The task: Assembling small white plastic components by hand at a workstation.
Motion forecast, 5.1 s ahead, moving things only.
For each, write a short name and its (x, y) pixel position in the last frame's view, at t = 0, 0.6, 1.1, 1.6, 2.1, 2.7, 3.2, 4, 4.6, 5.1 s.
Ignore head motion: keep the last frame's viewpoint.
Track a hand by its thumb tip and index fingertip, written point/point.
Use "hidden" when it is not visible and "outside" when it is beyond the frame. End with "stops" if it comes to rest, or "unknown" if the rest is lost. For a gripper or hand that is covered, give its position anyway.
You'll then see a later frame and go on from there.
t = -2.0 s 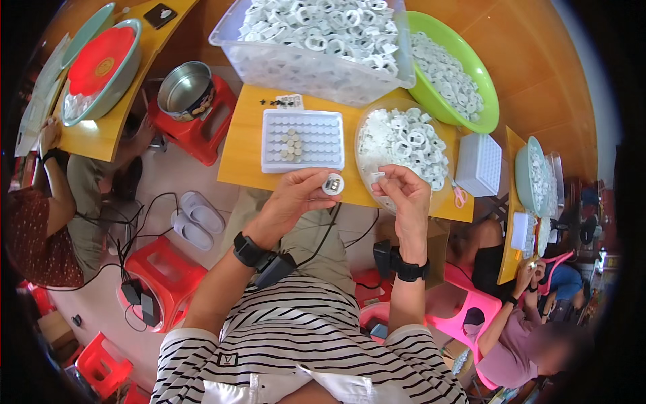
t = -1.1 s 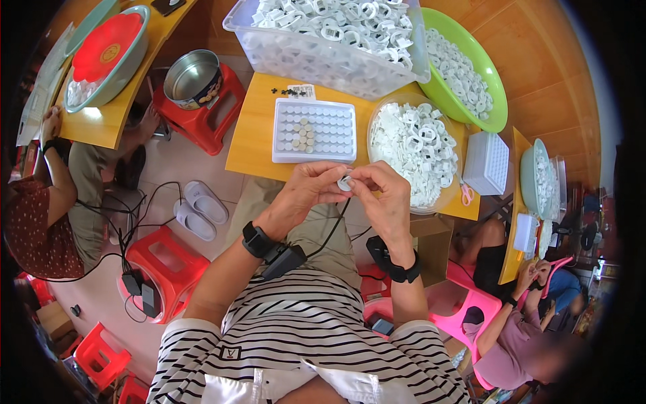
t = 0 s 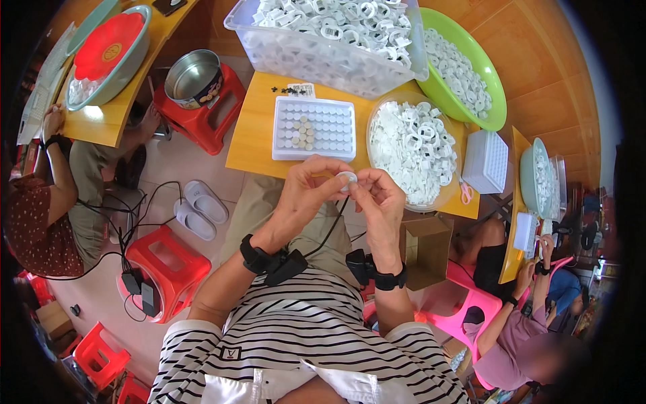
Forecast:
white round plastic housing: (346, 181) (342, 188) (339, 188) (349, 182) (351, 180) (348, 185) (325, 181) (456, 138) hidden hidden
left hand: (346, 177)/(351, 171) (344, 187)/(348, 180) (343, 188)/(347, 180) (343, 190)/(349, 168) (338, 192)/(353, 168) (334, 194)/(350, 175) (325, 186)/(332, 176) (319, 192)/(324, 168) (260, 140)/(270, 133) (257, 149)/(268, 144)
right hand: (352, 184)/(356, 177) (346, 188)/(351, 185) (345, 190)/(349, 186) (357, 182)/(360, 174) (351, 186)/(360, 169) (350, 189)/(357, 174) (332, 190)/(339, 179) (463, 147)/(461, 142) (453, 140)/(453, 134) (431, 157)/(433, 154)

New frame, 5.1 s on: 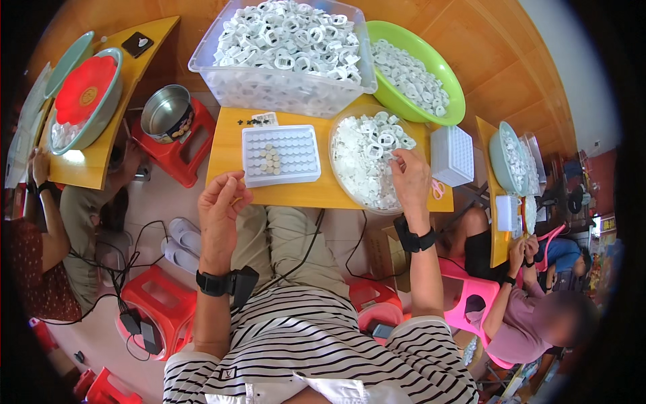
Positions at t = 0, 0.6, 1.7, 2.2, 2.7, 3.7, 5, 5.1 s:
white round plastic housing: hidden (371, 164) (293, 213) (291, 211) (281, 209) (272, 201) (284, 204) (285, 204)
silver button cell battery: hidden hidden hidden hidden hidden (281, 188) (289, 203) (291, 201)
left hand: (230, 179)/(240, 174) (279, 198)/(288, 192) (278, 205)/(293, 200) (275, 201)/(291, 199) (265, 199)/(283, 196) (257, 195)/(271, 189) (267, 197)/(283, 194) (267, 196)/(284, 194)
right hand: (396, 162)/(397, 158) (379, 163)/(377, 158) (315, 210)/(314, 209) (382, 181)/(386, 174) (311, 172)/(311, 167) (287, 191)/(287, 186) (294, 206)/(296, 199) (295, 204)/(298, 198)

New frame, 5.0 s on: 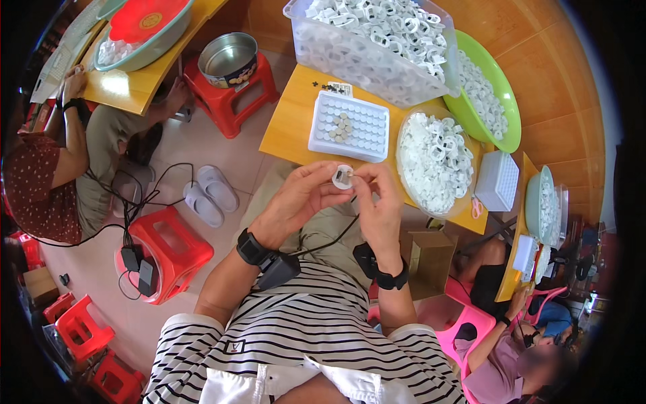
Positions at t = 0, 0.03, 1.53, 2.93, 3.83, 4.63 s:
white round plastic housing: (343, 177) (344, 177) (345, 184) (331, 169) (331, 180) (339, 187)
left hand: (329, 164)/(344, 167) (329, 164)/(345, 167) (340, 174)/(349, 173) (319, 160)/(331, 158) (324, 166)/(334, 167) (336, 179)/(345, 179)
right hand: (353, 181)/(358, 175) (356, 180)/(360, 175) (353, 188)/(356, 182) (345, 171)/(347, 165) (339, 181)/(341, 172) (341, 187)/(349, 179)

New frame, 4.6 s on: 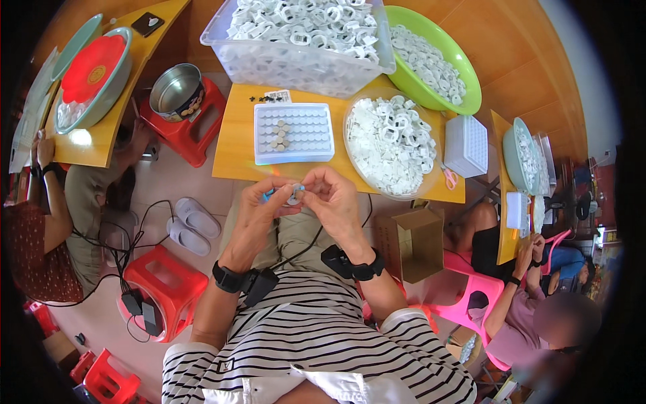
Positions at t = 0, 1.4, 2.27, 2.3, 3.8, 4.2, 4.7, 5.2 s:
white round plastic housing: (295, 194) (316, 196) (296, 202) (296, 202) (308, 195) stops
small white plastic cover: hidden hidden hidden hidden hidden hidden (381, 171) (319, 195)
left hand: (288, 187)/(298, 185) (305, 193)/(314, 185) (289, 198)/(294, 195) (288, 198)/(293, 196) (293, 184)/(309, 183) (295, 188)/(310, 185) stops
right hand: (298, 193)/(303, 183) (321, 197)/(324, 189) (303, 211)/(301, 199) (302, 211)/(301, 199) (395, 171)/(399, 167) (406, 165)/(405, 165) (387, 170)/(383, 153) (327, 196)/(325, 189)

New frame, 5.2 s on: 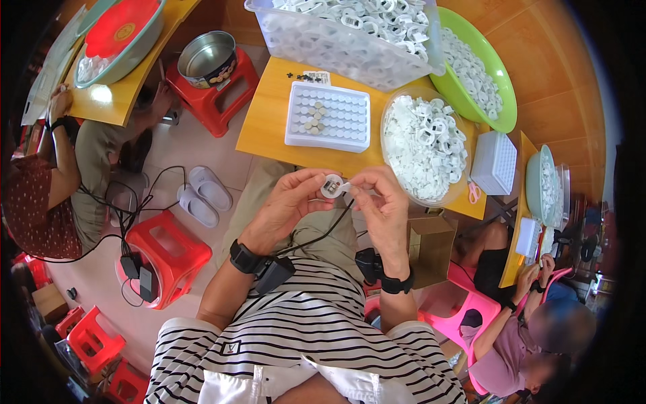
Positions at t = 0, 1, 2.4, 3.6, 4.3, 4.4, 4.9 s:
white round plastic housing: (332, 186) (332, 188) (335, 192) (511, 99) hidden hidden hidden
small white plastic cover: (345, 187) (332, 190) (335, 192) hidden hidden hidden hidden
left hand: (318, 176)/(333, 174) (322, 180)/(335, 175) (334, 186)/(337, 182) (323, 192)/(334, 185) (299, 175)/(310, 169) (299, 174)/(310, 169) (296, 170)/(308, 166)
right hand: (354, 188)/(353, 181) (340, 193)/(341, 186) (338, 192)/(340, 188) (519, 128)/(520, 120) (437, 145)/(448, 132) (436, 144)/(446, 133) (444, 148)/(453, 135)

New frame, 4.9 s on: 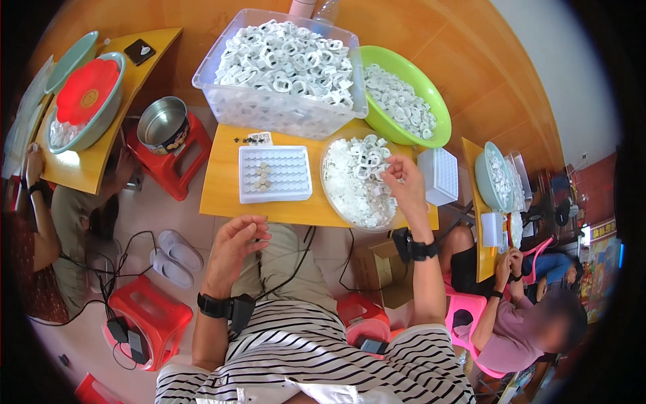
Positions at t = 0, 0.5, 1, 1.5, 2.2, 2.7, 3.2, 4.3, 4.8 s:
white round plastic housing: (385, 169) (301, 218) (283, 217) (252, 208) (255, 210) (260, 212) (258, 217) (256, 213) (261, 217)
silver button cell battery: hidden hidden hidden hidden (271, 185) (262, 214) (258, 217) hidden hidden
silver button cell battery: hidden hidden hidden hidden hidden hidden hidden (260, 204) (264, 217)
left hand: (252, 225)/(262, 219) (294, 217)/(301, 211) (272, 214)/(280, 206) (238, 207)/(252, 197) (242, 207)/(254, 199) (249, 210)/(258, 201) (249, 215)/(257, 206) (242, 212)/(252, 203) (249, 215)/(258, 205)
right hand: (381, 176)/(387, 162) (310, 220)/(307, 205) (291, 214)/(288, 207) (278, 182)/(278, 178) (275, 186)/(277, 182) (269, 212)/(266, 207) (267, 216)/(263, 210) (265, 206)/(265, 200) (269, 215)/(269, 210)

